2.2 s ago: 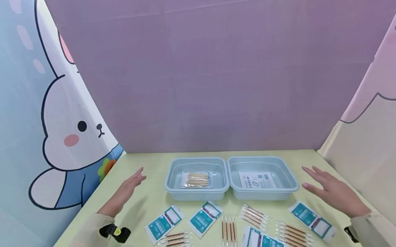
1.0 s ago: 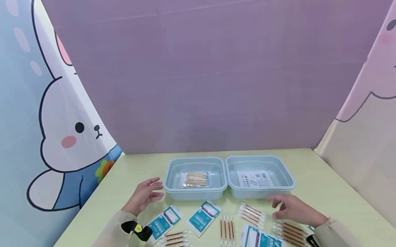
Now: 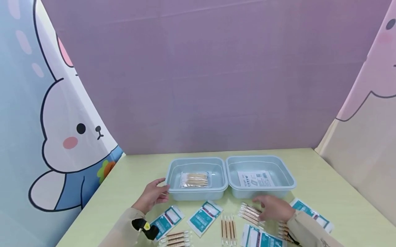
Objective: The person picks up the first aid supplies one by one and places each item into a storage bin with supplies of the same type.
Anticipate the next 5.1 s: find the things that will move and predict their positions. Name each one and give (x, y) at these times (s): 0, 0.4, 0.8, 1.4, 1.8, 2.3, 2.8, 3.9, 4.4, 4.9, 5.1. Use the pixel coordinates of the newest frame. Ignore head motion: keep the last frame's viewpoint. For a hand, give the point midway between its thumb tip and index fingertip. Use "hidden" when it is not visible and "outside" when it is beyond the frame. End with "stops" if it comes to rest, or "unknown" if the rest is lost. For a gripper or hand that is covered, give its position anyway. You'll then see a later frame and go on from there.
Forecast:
clear pack of brown cotton swabs: (252, 215) (252, 215) (252, 215) (252, 216) (253, 215) (253, 213) (242, 201) (214, 178) (198, 173) (194, 169) (194, 169)
right hand: (254, 213) (252, 213) (252, 214) (252, 215) (252, 218) (252, 214) (239, 200) (209, 174) (196, 170) (191, 166) (192, 165)

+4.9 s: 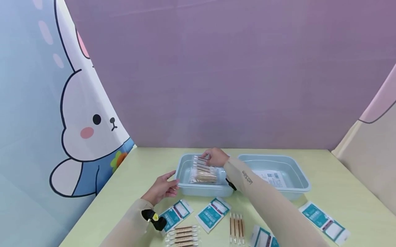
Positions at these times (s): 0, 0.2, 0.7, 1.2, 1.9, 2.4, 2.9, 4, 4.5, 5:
clear pack of brown cotton swabs: (204, 166) (205, 166) (206, 170) (208, 174) (207, 181) stops
right hand: (201, 162) (202, 162) (204, 166) (206, 167) (208, 165) (193, 181) (182, 208) (180, 230) (180, 236) (180, 239)

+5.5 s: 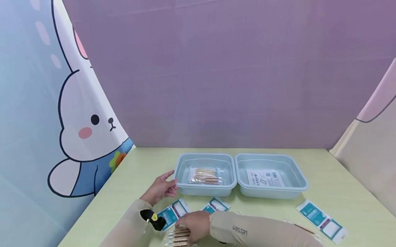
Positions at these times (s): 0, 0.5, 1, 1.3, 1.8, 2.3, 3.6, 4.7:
clear pack of brown cotton swabs: (181, 237) (180, 237) (181, 237) (186, 238) (186, 228) (188, 210) (195, 165) (202, 160)
right hand: (179, 237) (179, 237) (180, 233) (183, 233) (184, 222) (189, 206) (195, 160) (204, 154)

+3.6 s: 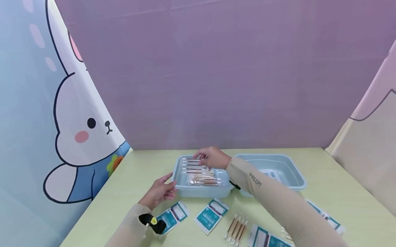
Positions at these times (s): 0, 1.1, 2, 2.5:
clear pack of brown cotton swabs: (194, 167) (201, 161) (207, 167) (209, 172)
right hand: (194, 162) (203, 155) (205, 161) (208, 163)

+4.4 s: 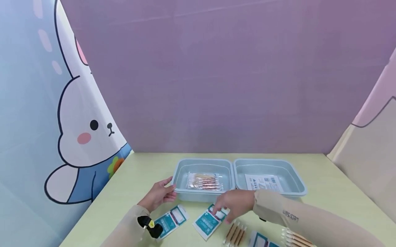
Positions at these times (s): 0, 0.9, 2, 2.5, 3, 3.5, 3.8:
clear pack of brown cotton swabs: (235, 235) (235, 235) (232, 235) (230, 234) (222, 220) (216, 199) (216, 189)
right hand: (218, 221) (231, 232) (233, 236) (231, 231) (220, 216) (214, 197) (213, 187)

